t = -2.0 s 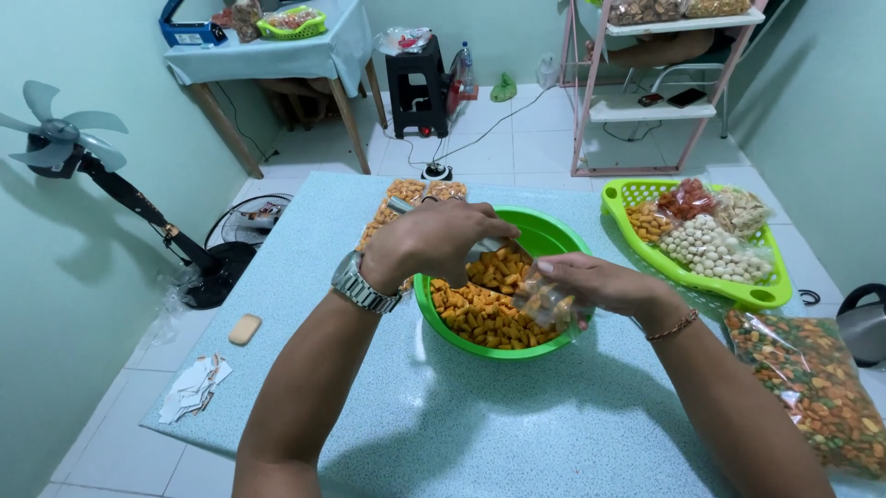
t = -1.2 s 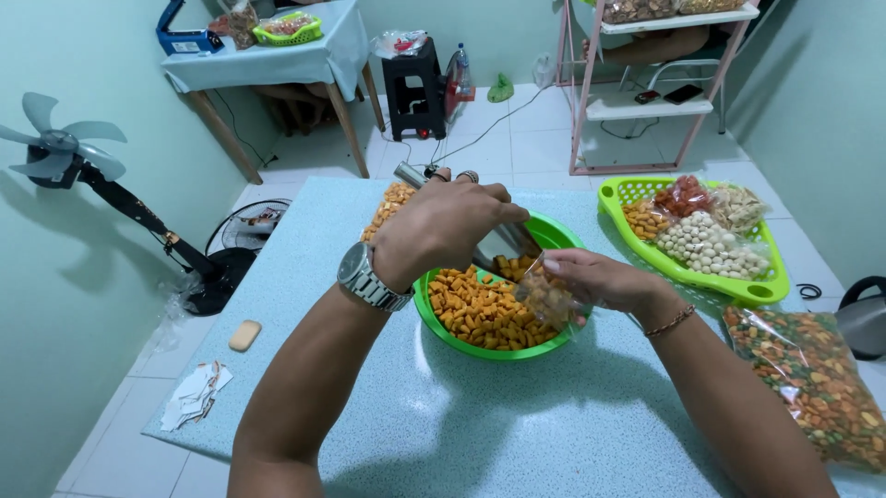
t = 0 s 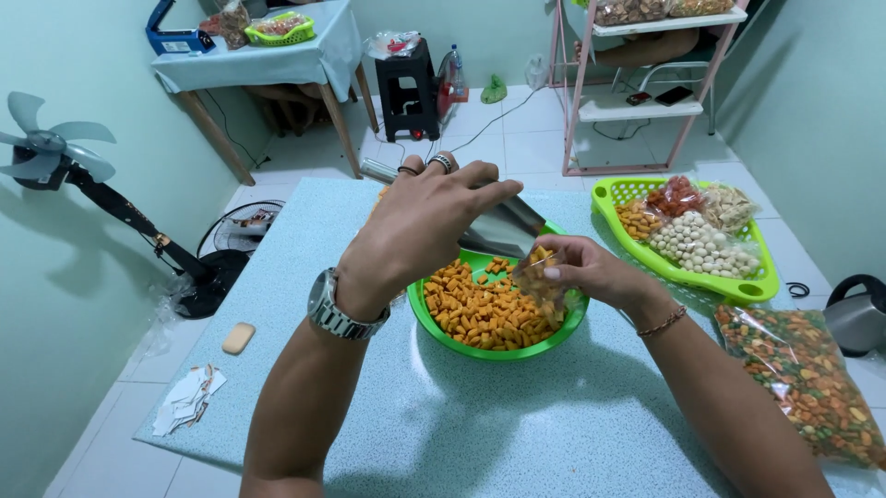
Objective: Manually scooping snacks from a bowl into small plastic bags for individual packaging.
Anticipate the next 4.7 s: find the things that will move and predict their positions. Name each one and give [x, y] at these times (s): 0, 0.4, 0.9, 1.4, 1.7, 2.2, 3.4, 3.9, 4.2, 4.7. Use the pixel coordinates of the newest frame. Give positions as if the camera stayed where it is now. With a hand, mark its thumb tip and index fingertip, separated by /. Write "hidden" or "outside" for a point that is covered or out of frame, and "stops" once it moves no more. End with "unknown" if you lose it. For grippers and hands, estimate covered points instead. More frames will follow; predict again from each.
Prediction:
metal scoop: [473, 221] [449, 218] [457, 251] [462, 249] [465, 255] [478, 266] [471, 270] stops
left hand: [435, 235]/[513, 199] [409, 244]/[478, 188] [436, 258]/[467, 225] [470, 258]/[480, 241] [465, 258]/[481, 242] [472, 270]/[497, 231] [535, 259]/[531, 275] [533, 257]/[534, 263] [537, 242]/[530, 257] [541, 234]/[540, 240]
right hand: [540, 275]/[520, 262] [538, 282]/[514, 254] [539, 263]/[511, 255] [543, 277]/[511, 249] [550, 306]/[514, 249] [542, 310]/[506, 254] [529, 307]/[503, 262] [529, 311]/[507, 278] [528, 311]/[508, 279] [528, 310]/[503, 263]

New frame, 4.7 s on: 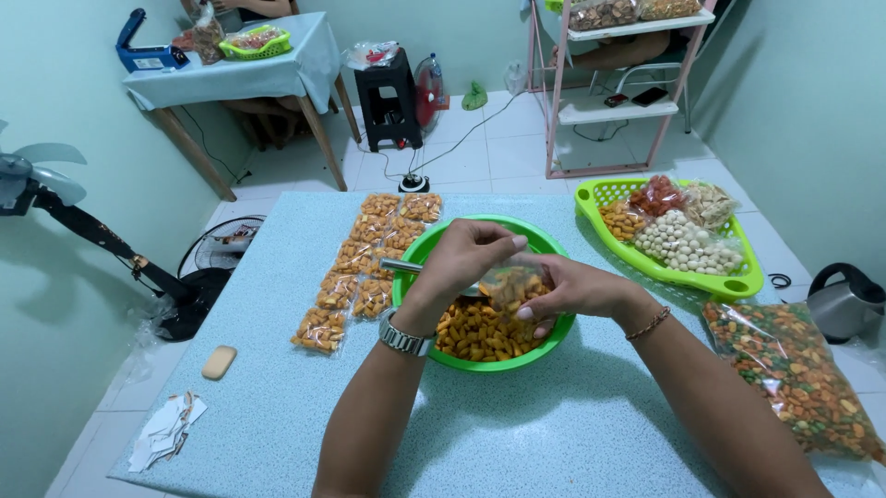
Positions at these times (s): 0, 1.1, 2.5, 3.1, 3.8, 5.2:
metal scoop: [454, 281] [454, 281] [454, 281] [454, 281] [454, 281] [472, 249]
small clear bag of orange snacks: [515, 289] [522, 292] [513, 289] [513, 288] [522, 282] [540, 240]
left hand: [525, 240]/[524, 247] [501, 283]/[509, 267] [499, 228]/[508, 249] [510, 223]/[511, 246] [507, 223]/[505, 218] [467, 256]/[487, 236]
right hand: [515, 319]/[488, 272] [532, 316]/[497, 267] [513, 320]/[491, 266] [509, 320]/[486, 266] [527, 317]/[492, 277] [530, 273]/[517, 228]

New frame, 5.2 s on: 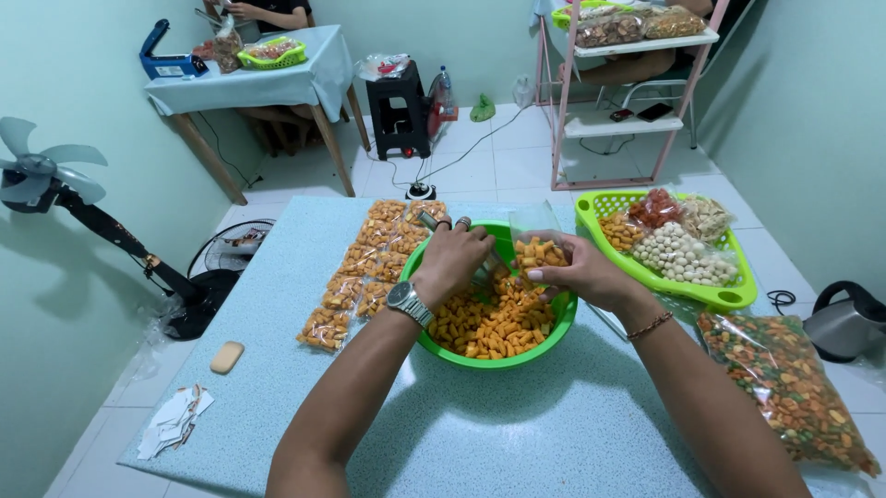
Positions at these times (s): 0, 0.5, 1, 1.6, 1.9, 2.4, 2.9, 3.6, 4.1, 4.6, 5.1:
metal scoop: [473, 256] [488, 277] [474, 267] [429, 224] [453, 238] [471, 241] [476, 230] [488, 277] [489, 284] stops
small clear bag of orange snacks: [539, 249] [538, 253] [544, 255] [529, 302] [538, 306] [541, 303] [539, 297] [543, 255] [545, 257] [540, 270] [533, 270]
left hand: [468, 263]/[488, 244] [482, 302]/[498, 268] [463, 298]/[481, 249] [406, 255]/[450, 195] [422, 267]/[474, 212] [433, 266]/[493, 219] [430, 250]/[491, 201] [496, 308]/[471, 280] [492, 314]/[470, 288] [538, 242]/[529, 242] [524, 229]/[507, 205]
right hand: [528, 280]/[517, 236] [530, 279]/[519, 239] [538, 276]/[524, 239] [529, 291]/[501, 277] [533, 286]/[505, 281] [537, 280]/[511, 278] [542, 295]/[511, 275] [546, 278]/[523, 223] [541, 261]/[527, 213] [532, 255]/[526, 217] [523, 264]/[514, 230]

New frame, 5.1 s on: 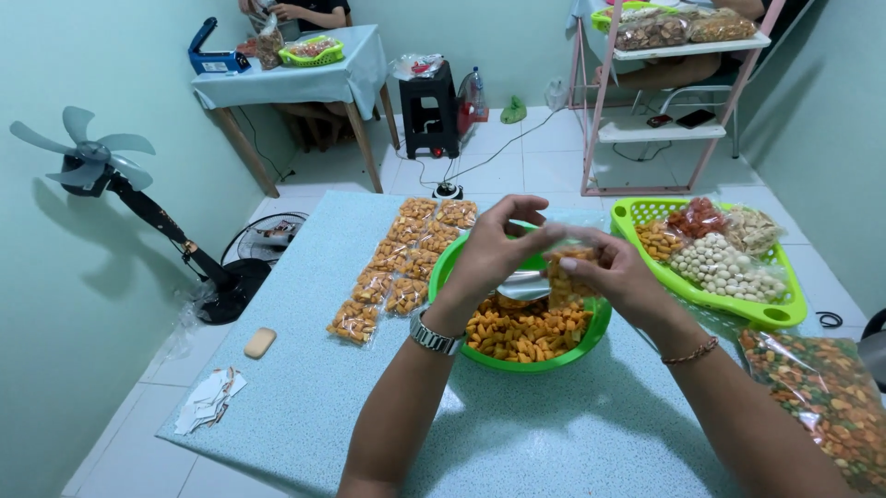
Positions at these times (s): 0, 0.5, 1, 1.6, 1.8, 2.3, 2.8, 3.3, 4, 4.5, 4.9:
small clear bag of orange snacks: [570, 273] [576, 280] [566, 266] [572, 266] [568, 271] [566, 272] [570, 298] [552, 321] [557, 303] [556, 299] [563, 288]
left hand: [565, 230]/[546, 205] [582, 296]/[578, 277] [572, 229]/[568, 230] [567, 230]/[550, 180] [569, 234]/[568, 216] [563, 223]/[545, 196] [589, 278]/[581, 268] [586, 310]/[590, 296] [575, 283]/[583, 270] [574, 277]/[580, 264] [582, 269]/[585, 251]
right hand: [559, 265]/[551, 231] [586, 233]/[585, 223] [562, 253]/[562, 230] [565, 250]/[565, 241] [562, 245]/[554, 249] [583, 239]/[565, 237] [668, 195]/[657, 188] [617, 228]/[620, 217] [650, 203]/[648, 193] [631, 238]/[646, 205] [607, 242]/[610, 226]

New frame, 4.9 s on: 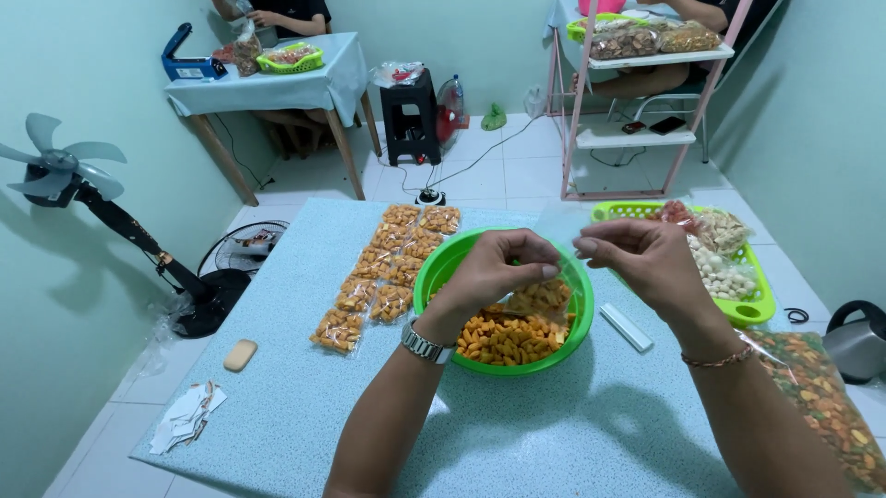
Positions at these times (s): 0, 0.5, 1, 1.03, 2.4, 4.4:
small clear bag of orange snacks: [541, 292] [543, 269] [545, 267] [546, 265] [546, 248] [366, 330]
left hand: [559, 273]/[562, 255] [544, 233]/[547, 228] [540, 238]/[546, 222] [537, 236]/[544, 221] [545, 257]/[555, 221] [355, 360]/[375, 339]
right hand: [583, 246]/[585, 231] [537, 276]/[535, 246] [556, 254]/[547, 227] [557, 253]/[548, 227] [552, 267]/[550, 222] [686, 488]/outside

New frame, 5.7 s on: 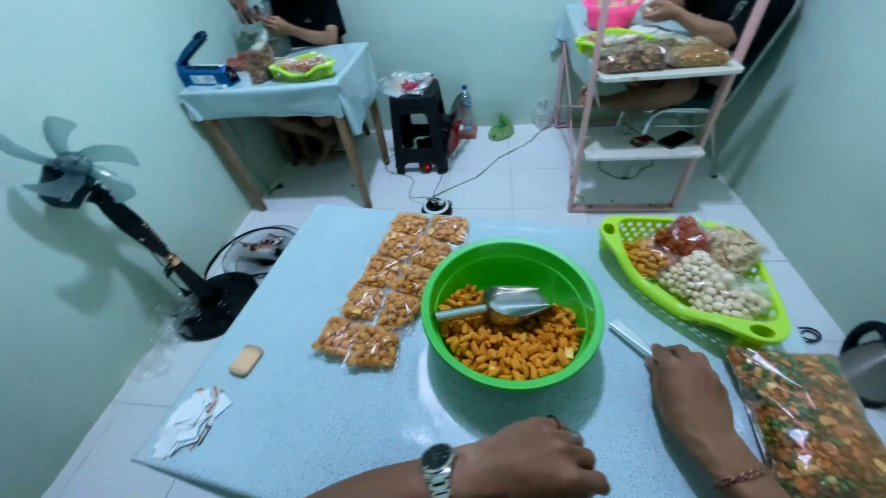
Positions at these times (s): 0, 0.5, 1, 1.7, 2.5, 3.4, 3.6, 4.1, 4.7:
empty small clear plastic bag: hidden [657, 329] [664, 362] [647, 454] [623, 389] [640, 418] [637, 464] [640, 410] [626, 382]
left hand: [588, 497]/[590, 489] [641, 464]/[648, 459] [637, 447]/[642, 430] [622, 419]/[617, 422] [562, 376]/[583, 396] [640, 482]/[626, 452] [634, 484]/[635, 459] [627, 434]/[626, 417] [608, 405]/[608, 406]
right hand: [648, 361]/[654, 358] [674, 343]/[678, 336] [680, 351]/[679, 342] [647, 464]/[620, 405] [696, 378]/[675, 376] [635, 469]/[664, 448] [620, 485]/[644, 469] [627, 447]/[622, 428] [670, 390]/[656, 397]

